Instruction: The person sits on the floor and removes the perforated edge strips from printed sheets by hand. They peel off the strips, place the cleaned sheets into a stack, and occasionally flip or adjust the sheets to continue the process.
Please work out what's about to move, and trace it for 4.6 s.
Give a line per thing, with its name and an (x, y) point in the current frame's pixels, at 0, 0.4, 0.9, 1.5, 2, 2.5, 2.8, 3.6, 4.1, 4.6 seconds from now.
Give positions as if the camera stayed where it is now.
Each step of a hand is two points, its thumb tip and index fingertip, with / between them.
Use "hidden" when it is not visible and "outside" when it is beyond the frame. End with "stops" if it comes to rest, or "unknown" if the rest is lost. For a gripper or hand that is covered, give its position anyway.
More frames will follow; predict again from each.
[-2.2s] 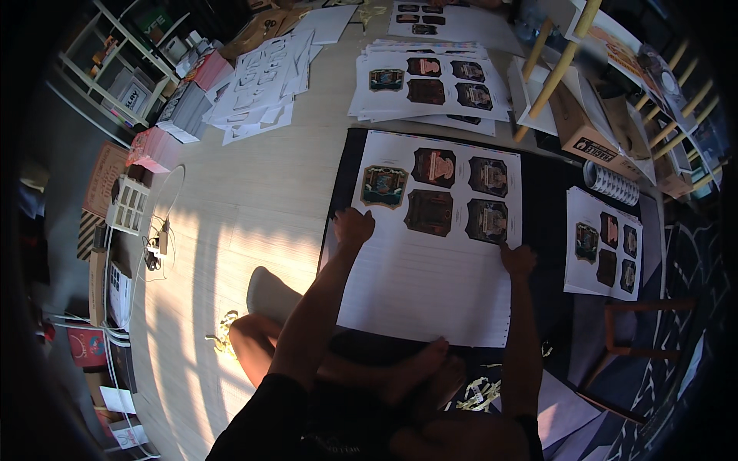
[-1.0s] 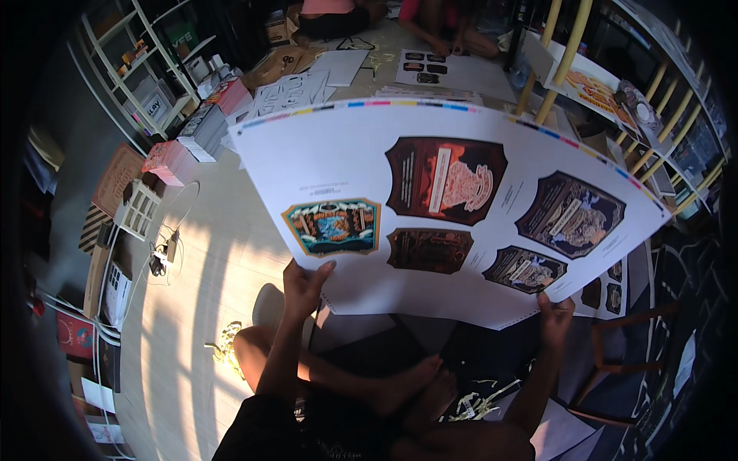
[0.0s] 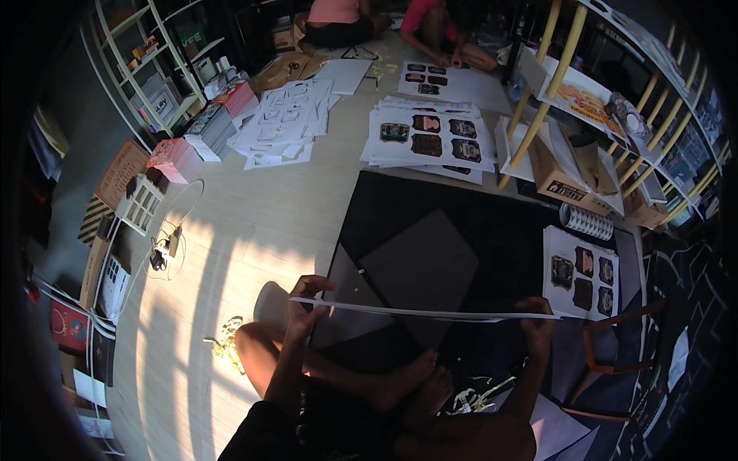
stack of printed label sheets: (422, 312) (422, 318) (424, 309) (422, 283) (422, 285) (418, 282) (418, 282) (417, 282) (418, 282) (423, 283)
left hand: (330, 307)/(322, 281) (340, 312)/(332, 295) (343, 302)/(337, 294) (356, 265)/(353, 262) (361, 270)/(356, 267) (347, 290)/(342, 289) (340, 312)/(337, 307) (336, 310)/(338, 310) (337, 313)/(335, 312) (333, 317)/(329, 313)
right hand: (517, 322)/(530, 301) (505, 322)/(514, 311) (495, 315)/(503, 307) (482, 290)/(488, 290) (494, 330)/(490, 338) (491, 330)/(493, 339) (493, 330)/(495, 339) (496, 330)/(496, 337) (496, 331)/(492, 337) (489, 332)/(489, 336)

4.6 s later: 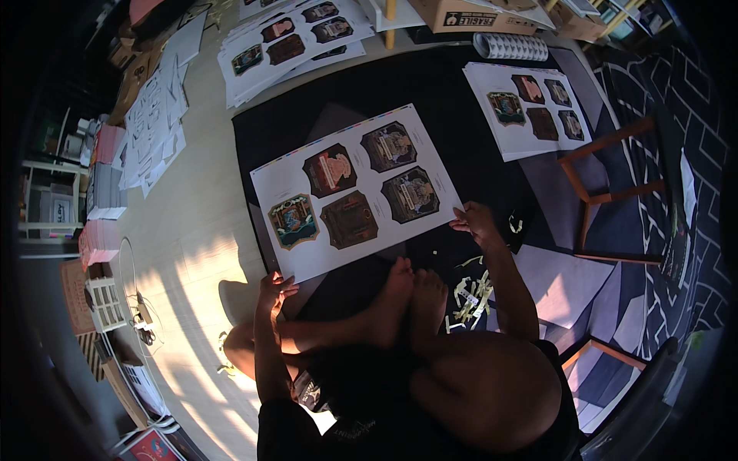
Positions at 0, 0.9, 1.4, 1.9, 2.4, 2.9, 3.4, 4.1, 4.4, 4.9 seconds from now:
stack of printed label sheets: (352, 191) (361, 193) (355, 192) (308, 104) (301, 61) (297, 58) (295, 64) stops
left hand: (290, 278)/(286, 276) (290, 287)/(286, 281) (266, 262)/(274, 259) (297, 229)/(286, 226) (294, 225)/(281, 222) (296, 228)/(283, 226) (305, 237)/(291, 236) (218, 99)/(200, 112) (221, 100)/(200, 112) (226, 102)/(201, 114)
right hand: (453, 206)/(456, 210) (361, 238)/(359, 225) (374, 242)/(373, 225) (335, 145)/(327, 128) (316, 84)/(316, 82) (314, 93)/(330, 94) (319, 128)/(325, 106) (333, 146)/(339, 120) (331, 146)/(340, 124) (234, 53)/(242, 52)

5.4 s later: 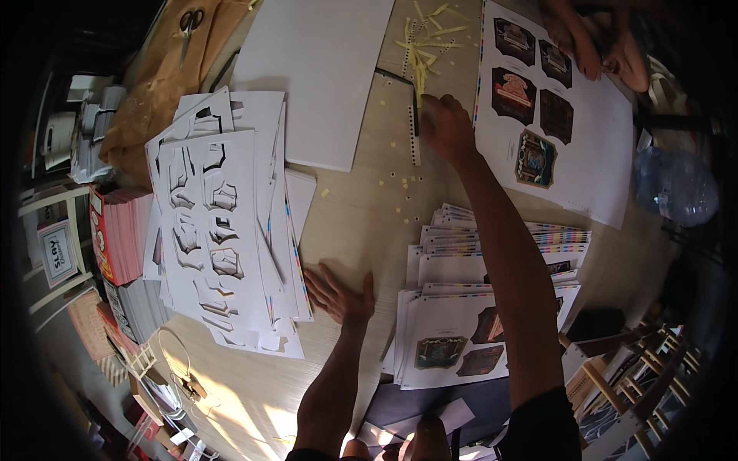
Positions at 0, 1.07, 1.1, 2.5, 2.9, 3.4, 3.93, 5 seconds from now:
perforated paper strip: hidden (422, 85) (422, 85) (448, 95) (448, 101) (449, 107) (392, 379) (461, 442)
right hand: (429, 117)/(426, 99) (420, 113)/(422, 108) (422, 111)/(423, 106) (451, 104)/(458, 105) (455, 107)/(458, 105) (456, 105)/(446, 103) (396, 391)/(394, 389) (454, 435)/(451, 435)

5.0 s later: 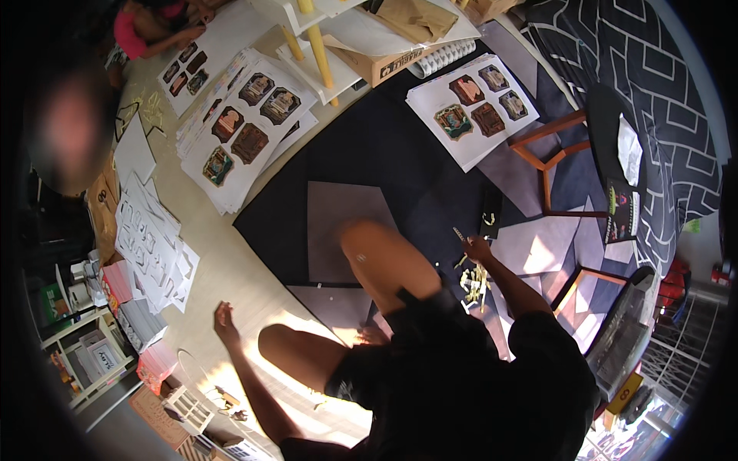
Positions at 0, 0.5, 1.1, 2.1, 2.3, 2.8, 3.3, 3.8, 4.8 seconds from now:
stack of printed label sheets: (473, 107) (477, 109) (452, 114) (299, 286) (331, 294) (342, 306) (333, 288) (285, 309) (247, 375)
left hand: (224, 309)/(222, 302) (304, 321)/(290, 306) (301, 331)/(284, 323) (284, 340)/(270, 336) (291, 352)/(267, 335) (306, 359)/(275, 340) (315, 333)/(296, 328) (288, 381)/(276, 377) (263, 406)/(258, 407)
right hand: (461, 245)/(465, 249) (485, 142)/(487, 145) (464, 142)/(458, 139) (372, 266)/(363, 254) (373, 262)/(358, 242) (375, 276)/(366, 246) (375, 261)/(367, 245) (353, 294)/(350, 284) (257, 337)/(250, 330)

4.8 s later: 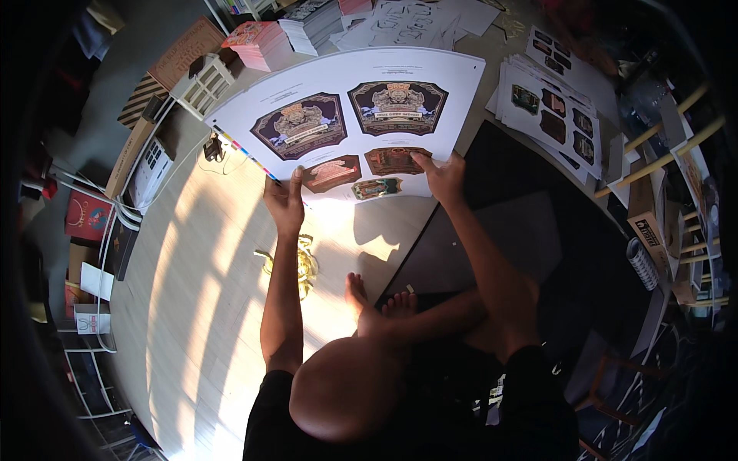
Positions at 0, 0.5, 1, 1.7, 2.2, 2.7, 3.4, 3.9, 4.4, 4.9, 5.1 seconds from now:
stack of printed label sheets: (355, 141) (363, 132) (369, 135) (367, 164) (363, 178) (360, 181) (374, 179) (363, 177) stops
bunch of yellow paper scraps: (303, 265) (303, 265) (303, 265) (303, 265) (303, 265) (284, 276) (287, 330) (276, 334) stops
left hand: (303, 165)/(294, 157) (300, 181)/(297, 185) (314, 190)/(311, 187) (315, 161)/(316, 159) (316, 180)/(316, 181) (311, 288)/(298, 268) (300, 315)/(283, 310) (361, 224)/(346, 196) stops
right hand: (419, 153)/(427, 144) (422, 150)/(430, 143) (432, 151)/(439, 151) (417, 142)/(417, 141) (404, 162)/(408, 163) (401, 163)/(406, 164) (408, 157)/(412, 163) (399, 160)/(413, 160) (439, 217)/(430, 219) (425, 216)/(424, 223) (426, 212)/(426, 217)

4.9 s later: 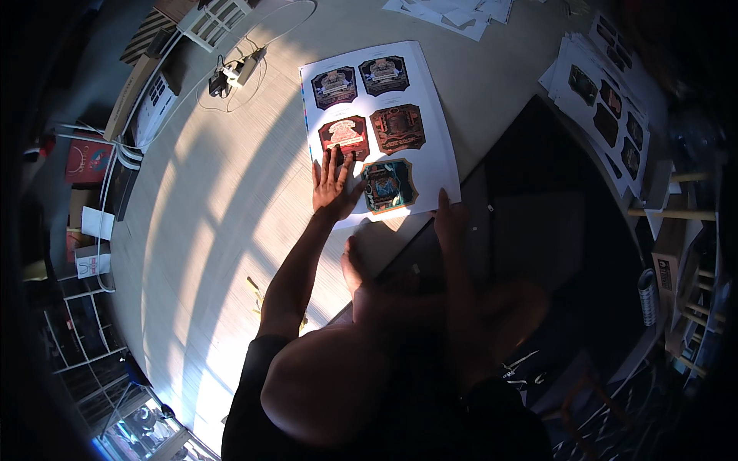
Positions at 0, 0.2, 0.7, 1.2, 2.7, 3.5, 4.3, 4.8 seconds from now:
left hand: (365, 184)/(351, 154) (366, 184)/(353, 154) (364, 183)/(350, 153) (362, 184)/(348, 155) (367, 182)/(349, 156) (391, 183)/(377, 153) unknown
right hand: (440, 193)/(438, 199) (443, 189)/(441, 192) (446, 189)/(446, 186) (438, 191)/(444, 187) (449, 187)/(446, 191) (442, 186)/(445, 178) (437, 189)/(434, 187) (439, 191)/(440, 184)

